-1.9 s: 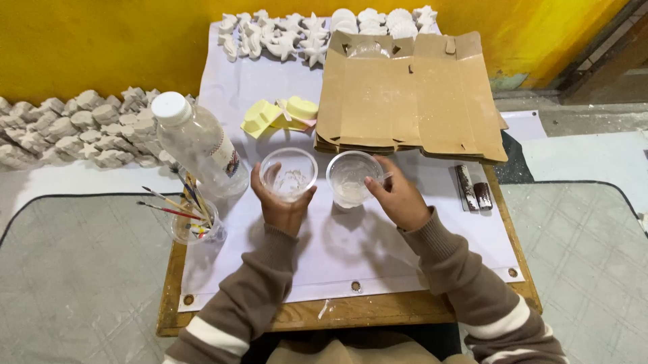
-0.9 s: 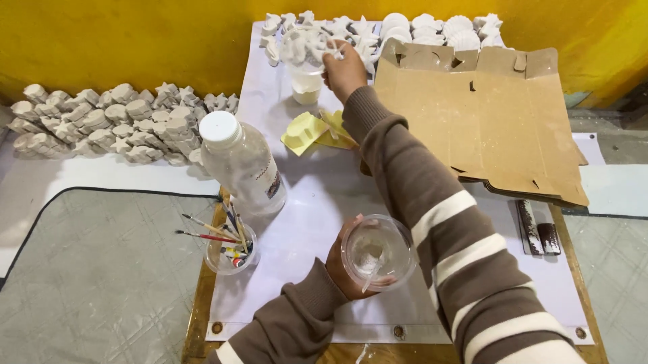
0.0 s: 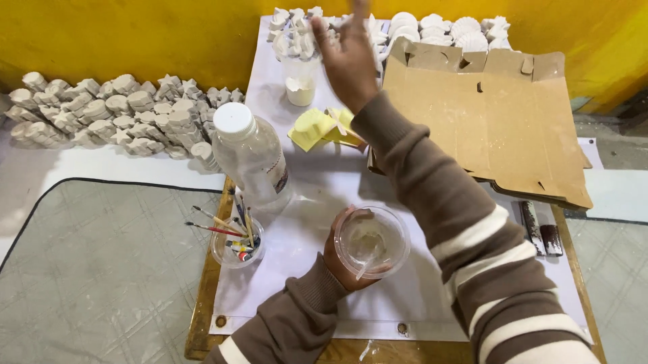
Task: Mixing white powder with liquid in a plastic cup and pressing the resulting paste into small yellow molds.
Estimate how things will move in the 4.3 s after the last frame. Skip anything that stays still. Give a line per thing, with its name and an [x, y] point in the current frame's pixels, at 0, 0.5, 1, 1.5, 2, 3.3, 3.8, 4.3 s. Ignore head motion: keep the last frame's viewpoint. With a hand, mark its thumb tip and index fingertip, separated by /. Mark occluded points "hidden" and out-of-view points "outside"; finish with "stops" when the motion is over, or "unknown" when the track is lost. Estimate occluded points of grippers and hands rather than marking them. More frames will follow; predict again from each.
clear plastic mixing cup: [371, 243] [372, 258] [368, 247] [366, 209] [379, 215] stops
clear bottle with label: [255, 162] [283, 160] [478, 206] [484, 230] [442, 291] [435, 298] [442, 294] [448, 299]
white bottle cap: [234, 119] [284, 110] [573, 167] [548, 210] [495, 283] [537, 335] [568, 249] [441, 241]
clear plastic stirring spoon: [367, 263] [365, 276] [367, 264] [368, 218] [393, 218] stops
left hand: [379, 244]/[358, 214] [364, 223]/[367, 232] [388, 271]/[355, 217] [378, 234]/[331, 188] outside/[430, 303] outside/[455, 273] [458, 362]/[446, 270] [447, 360]/[434, 281]
right hand: [307, 34]/[337, 12] [265, 131]/[268, 100] [532, 165]/[553, 148] [510, 211]/[535, 196] [462, 300]/[476, 264] outside/[510, 295] [561, 278]/[547, 261] [437, 256]/[441, 246]

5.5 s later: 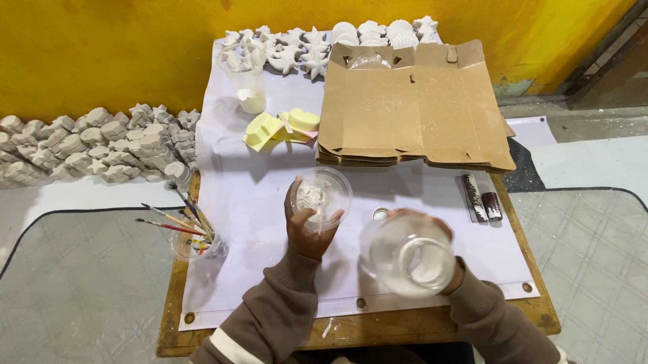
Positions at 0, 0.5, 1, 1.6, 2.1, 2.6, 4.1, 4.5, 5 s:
clear plastic mixing cup: [320, 199] [346, 227] [355, 246] [359, 253] [364, 248] [364, 249] [363, 235] stops
clear bottle with label: [407, 256] [460, 210] [447, 207] [454, 199] [456, 197] [458, 195] [458, 190] stops
clear plastic stirring spoon: [322, 210] [345, 241] [343, 263] [345, 265] [350, 260] [350, 261] [358, 248] stops
left hand: [342, 209]/[313, 210] [363, 243]/[338, 249] [370, 278]/[336, 236] [366, 282]/[346, 232] [367, 271]/[349, 224] [362, 277]/[348, 224] [372, 264]/[346, 221] stops
right hand: [396, 285]/[417, 220] [425, 221]/[479, 189] [426, 211]/[476, 200] [432, 209]/[461, 203] [435, 210]/[452, 206] [441, 210]/[455, 208] [435, 202]/[456, 199] [439, 203]/[447, 201] [426, 199]/[444, 202]

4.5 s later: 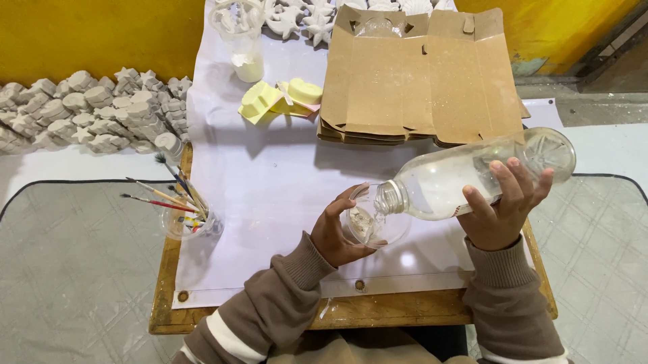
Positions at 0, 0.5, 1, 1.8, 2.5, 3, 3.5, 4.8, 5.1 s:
clear plastic mixing cup: [372, 218] [372, 217] [370, 217] [369, 216] [373, 221] [371, 219] [372, 221] [367, 227] [356, 227]
clear bottle with label: [476, 175] [475, 174] [473, 172] [469, 173] [474, 174] [475, 172] [479, 172] [443, 175] [437, 135]
clear plastic stirring spoon: [368, 233] [367, 231] [366, 232] [366, 231] [369, 235] [380, 229] [380, 231] [360, 250] [352, 249]
left hand: [381, 247]/[356, 204] [381, 247]/[354, 205] [380, 246]/[352, 204] [379, 245]/[349, 203] [381, 252]/[352, 211] [374, 248]/[351, 199] [376, 253]/[353, 202] [382, 253]/[345, 226] [376, 252]/[329, 232]
right hand: [456, 187]/[467, 185] [441, 182]/[464, 186] [442, 178]/[461, 184] [435, 180]/[461, 182] [452, 181]/[482, 176] [452, 179]/[472, 177] [448, 185]/[470, 183] [418, 182]/[480, 163] [387, 171]/[464, 115]

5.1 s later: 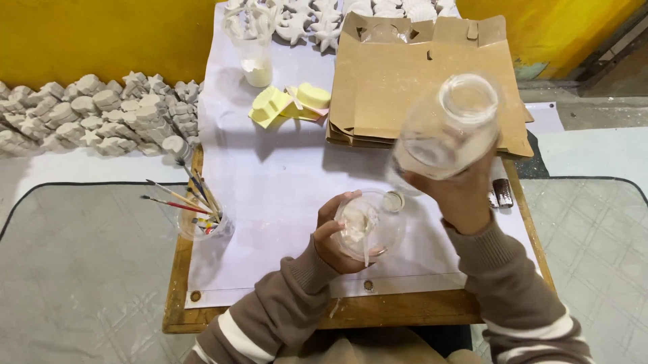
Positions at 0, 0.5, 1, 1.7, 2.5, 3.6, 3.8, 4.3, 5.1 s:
clear plastic mixing cup: [369, 224] [377, 245] [372, 241] [377, 201] [381, 204] [384, 217] [383, 216] [389, 220] [390, 220]
clear bottle with label: [447, 136] [285, 148] stops
clear plastic stirring spoon: [366, 246] [369, 268] [369, 262] [378, 213] [380, 206] [382, 217] [381, 218] [386, 217] [393, 218]
left hand: [388, 249]/[343, 228] [392, 271]/[350, 241] [391, 263]/[346, 238] [393, 218]/[361, 209] [395, 219]/[364, 209] [402, 231]/[374, 217] [403, 231]/[378, 217] [408, 241]/[379, 220] [405, 244]/[375, 221]
right hand: [398, 171]/[473, 117] [283, 193]/[292, 111] [320, 176]/[318, 131] [385, 220]/[383, 210] [390, 215]/[386, 209] [389, 224]/[384, 231] [392, 227]/[388, 234] [393, 224]/[389, 224] [401, 224]/[402, 230]

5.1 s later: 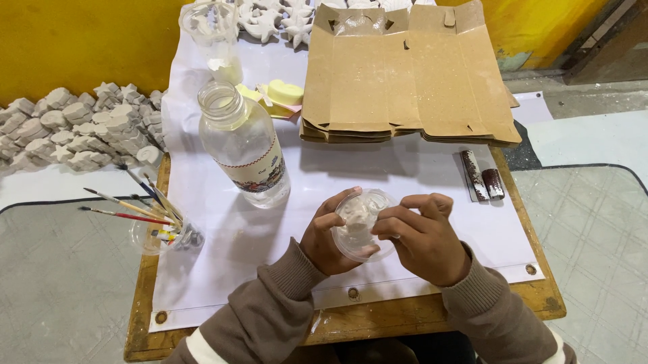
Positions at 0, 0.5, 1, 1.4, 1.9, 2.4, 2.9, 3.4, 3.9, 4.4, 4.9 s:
right hand: [376, 227]/[376, 232] [371, 231]/[368, 231] [387, 229]/[380, 227] [371, 231]/[364, 228] [382, 225]/[366, 225] [377, 219]/[368, 219] [377, 220]/[373, 219] [369, 227]/[361, 236] [371, 228]/[359, 234] [371, 232]/[364, 234] [370, 230]/[365, 229]

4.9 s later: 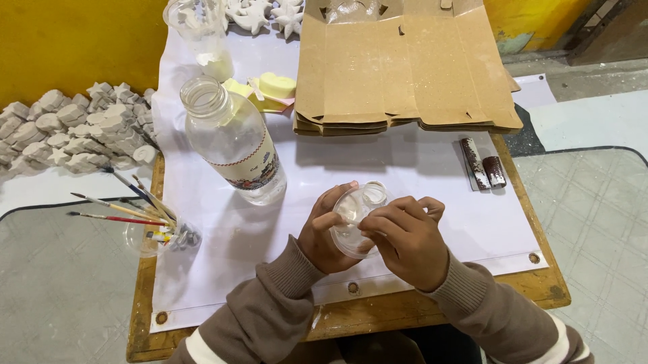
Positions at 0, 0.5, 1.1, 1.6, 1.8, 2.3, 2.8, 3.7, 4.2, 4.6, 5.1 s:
clear plastic mixing cup: [358, 220] [360, 221] [362, 221] [362, 220] [362, 222] [363, 222] [361, 220] [357, 222] [357, 222] [358, 240] [366, 251]
clear plastic stirring spoon: [354, 218] [361, 216] [358, 217] [358, 216] [357, 221] [357, 221] [355, 215] [352, 222] [353, 223] [367, 234] [363, 252]
left hand: [381, 241]/[344, 222] [380, 239]/[345, 221] [378, 236]/[345, 222] [380, 237]/[345, 222] [381, 239]/[347, 225] [382, 240]/[348, 225] [381, 240]/[347, 223] [378, 237]/[342, 224] [377, 235]/[341, 223] [375, 271]/[343, 224] [384, 286]/[359, 228]
right hand: [364, 225]/[359, 224] [373, 220]/[360, 224] [379, 222]/[351, 223] [375, 223]/[356, 225] [367, 227]/[357, 227] [365, 223]/[356, 226] [375, 220]/[352, 223] [378, 228]/[350, 230] [374, 224]/[355, 232] [377, 230]/[373, 232] [371, 245]/[366, 250]

